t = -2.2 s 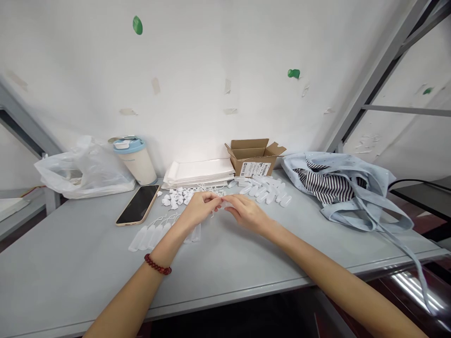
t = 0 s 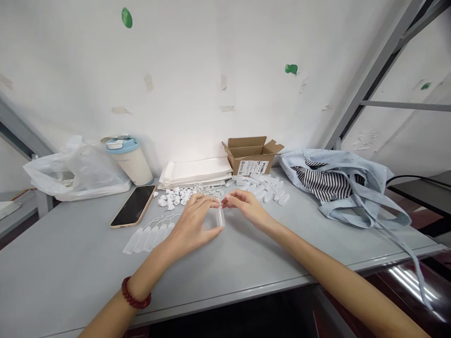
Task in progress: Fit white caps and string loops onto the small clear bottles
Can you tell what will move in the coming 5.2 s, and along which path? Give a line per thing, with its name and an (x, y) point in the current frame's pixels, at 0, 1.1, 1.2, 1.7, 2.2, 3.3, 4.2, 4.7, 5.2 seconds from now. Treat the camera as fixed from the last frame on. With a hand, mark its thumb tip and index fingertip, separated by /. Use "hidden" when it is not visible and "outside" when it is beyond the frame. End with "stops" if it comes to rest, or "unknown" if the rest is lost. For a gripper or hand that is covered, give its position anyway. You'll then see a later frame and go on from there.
small clear bottle: (220, 217) (204, 230) (203, 230) (204, 229) (201, 235) stops
small clear bottle: hidden hidden hidden hidden hidden (241, 187) (222, 203) stops
thin white string loop: hidden hidden hidden hidden hidden (206, 191) (215, 199) (218, 197) (217, 194)
left hand: (220, 225)/(222, 209) (199, 239)/(206, 220) (199, 239)/(206, 219) (201, 238)/(209, 217) (206, 201)/(210, 201) (210, 192)/(206, 192) (219, 203)/(219, 199) stops
right hand: (225, 196)/(225, 201) (229, 194)/(229, 197) (229, 194)/(229, 197) (230, 193)/(230, 196) (251, 187)/(243, 185) (251, 193)/(238, 189) (224, 206)/(219, 197) (223, 208)/(217, 196) (221, 206)/(217, 199)

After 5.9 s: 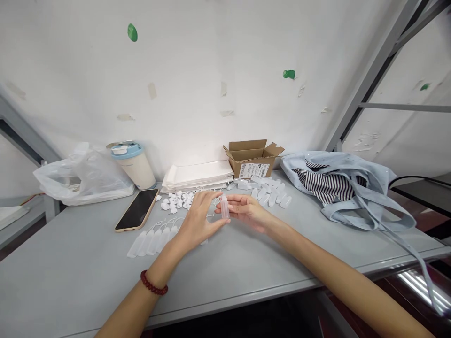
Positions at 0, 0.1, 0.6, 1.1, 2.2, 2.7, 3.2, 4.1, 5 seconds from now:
small clear bottle: (225, 207) (224, 208) (217, 222) (213, 229) stops
small clear bottle: hidden hidden hidden hidden hidden hidden hidden (240, 186) (225, 197)
thin white string loop: (223, 194) (223, 195) (215, 209) (213, 216) stops
thin white string loop: hidden hidden hidden hidden hidden hidden (223, 197) (217, 190) (213, 196)
left hand: (227, 217)/(224, 195) (226, 218)/(225, 196) (220, 232)/(217, 214) (217, 241)/(214, 225) (214, 242)/(213, 225) (211, 225)/(211, 219) (220, 199)/(224, 203) (218, 192)/(218, 194) (218, 192)/(217, 194)
right hand: (228, 207)/(220, 201) (227, 208)/(220, 201) (227, 214)/(221, 208) (239, 200)/(232, 196) (238, 195)/(235, 194) (243, 192)/(238, 190) (259, 194)/(247, 192) (246, 194)/(236, 191) (228, 202)/(232, 198)

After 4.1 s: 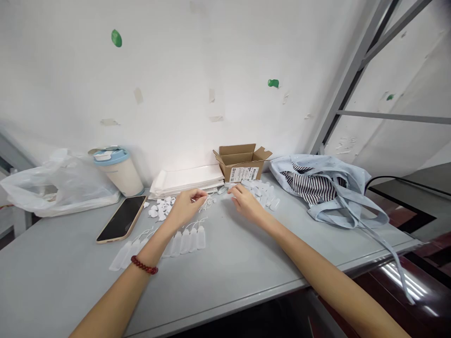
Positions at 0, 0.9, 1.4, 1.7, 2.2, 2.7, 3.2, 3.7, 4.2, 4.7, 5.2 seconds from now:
small clear bottle: (230, 190) (215, 201) (215, 204) (217, 207) (218, 207) (219, 207) (216, 217) (211, 232) stops
thin white string loop: (207, 194) (204, 200) (209, 200) (212, 198) (217, 192) (219, 195) (213, 204) (214, 218) stops
left hand: (208, 197)/(208, 198) (208, 197)/(207, 199) (212, 198)/(211, 202) (217, 202)/(216, 203) (211, 203)/(216, 200) (221, 216)/(221, 197) (216, 226)/(217, 210) (213, 243)/(213, 227) (210, 244)/(210, 229) stops
right hand: (236, 198)/(227, 194) (218, 206)/(222, 202) (217, 213)/(216, 204) (216, 213)/(212, 202) (217, 206)/(211, 201) (219, 204)/(212, 201) (219, 211)/(214, 211) (234, 201)/(227, 197) stops

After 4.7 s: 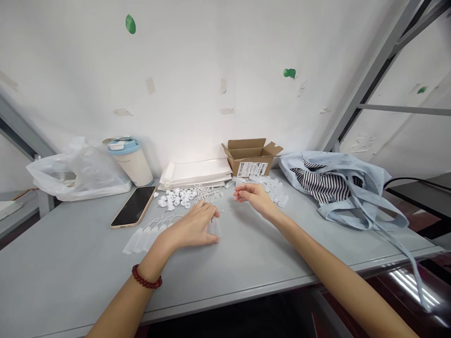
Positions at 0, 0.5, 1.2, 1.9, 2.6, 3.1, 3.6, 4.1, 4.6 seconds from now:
small clear bottle: hidden hidden hidden hidden hidden (238, 190) (230, 192) (230, 194) (222, 197)
thin white string loop: hidden hidden hidden hidden (202, 189) (204, 190) (214, 193) (221, 195) (215, 193)
left hand: (217, 238)/(218, 222) (219, 239)/(219, 222) (190, 200)/(201, 195) (195, 202)/(206, 198) (197, 196)/(206, 193) (206, 191)/(203, 189) (216, 194)/(216, 194) (221, 196)/(220, 195) (215, 192)/(214, 190)
right hand: (240, 194)/(235, 192) (241, 193)/(236, 191) (253, 188)/(245, 181) (243, 189)/(236, 183) (242, 190)/(237, 185) (241, 189)/(237, 183) (230, 194)/(228, 189) (231, 196)/(227, 191) (227, 201)/(222, 191)

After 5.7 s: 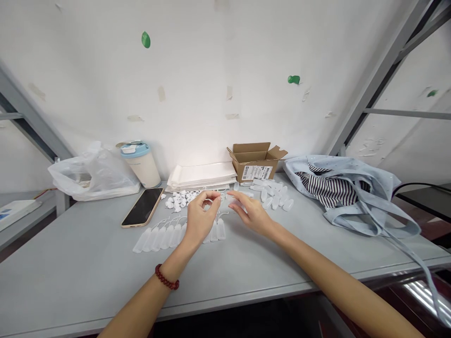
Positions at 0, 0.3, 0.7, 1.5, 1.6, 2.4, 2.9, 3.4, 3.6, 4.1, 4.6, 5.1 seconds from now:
small clear bottle: (227, 201) (228, 202) (230, 203) (233, 199) (234, 200) (230, 216) (228, 228) (228, 228) (228, 229) hidden hidden hidden
thin white string loop: (221, 195) (223, 196) (228, 197) (231, 188) (232, 189) (228, 204) (231, 214) stops
left hand: (221, 197)/(221, 197) (223, 199)/(224, 199) (228, 200)/(229, 199) (228, 202)/(228, 198) (232, 206)/(232, 197) (231, 223)/(234, 211) (229, 236)/(234, 224) (228, 236)/(233, 224) (229, 236)/(234, 222) (211, 202)/(217, 201) (193, 200)/(203, 200) (199, 203)/(209, 199)
right hand: (232, 206)/(225, 194) (232, 204)/(229, 196) (231, 207)/(228, 197) (234, 196)/(230, 196) (235, 195)/(229, 198) (234, 194)/(232, 204) (242, 186)/(239, 198) (242, 186)/(240, 198) (242, 186)/(240, 198) (246, 187)/(244, 192) (251, 196)/(243, 193) (246, 199)/(241, 195)

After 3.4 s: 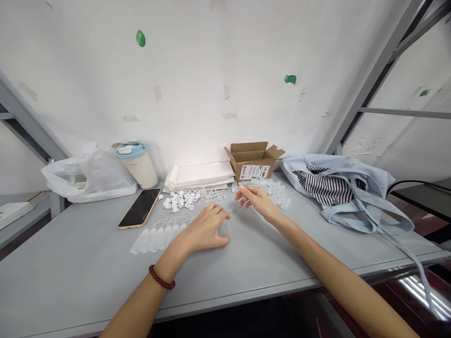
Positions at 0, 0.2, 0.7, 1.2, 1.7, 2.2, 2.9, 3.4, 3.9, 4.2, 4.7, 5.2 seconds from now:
small clear bottle: hidden hidden hidden hidden hidden (238, 190) (239, 188) (238, 189) (235, 194) (229, 197) stops
thin white string loop: hidden hidden hidden hidden hidden hidden (200, 192) (200, 193) (210, 190) (215, 192) (219, 192) (220, 192)
left hand: (226, 236)/(231, 224) (226, 236)/(232, 222) (208, 202)/(214, 201) (191, 201)/(201, 200) (197, 203)/(207, 199) (197, 204)/(207, 200) (199, 194)/(203, 188) (199, 195)/(205, 193) (209, 190)/(209, 187) (212, 193)/(214, 189) (216, 193)/(217, 191) (218, 195)/(219, 192)
right hand: (240, 185)/(237, 198) (239, 185)/(238, 198) (244, 187)/(242, 192) (249, 195)/(241, 193) (244, 198)/(239, 195) (241, 196)/(236, 184) (238, 193)/(235, 186) (235, 193)/(237, 197) (234, 198)/(228, 190) (231, 204)/(223, 190) stops

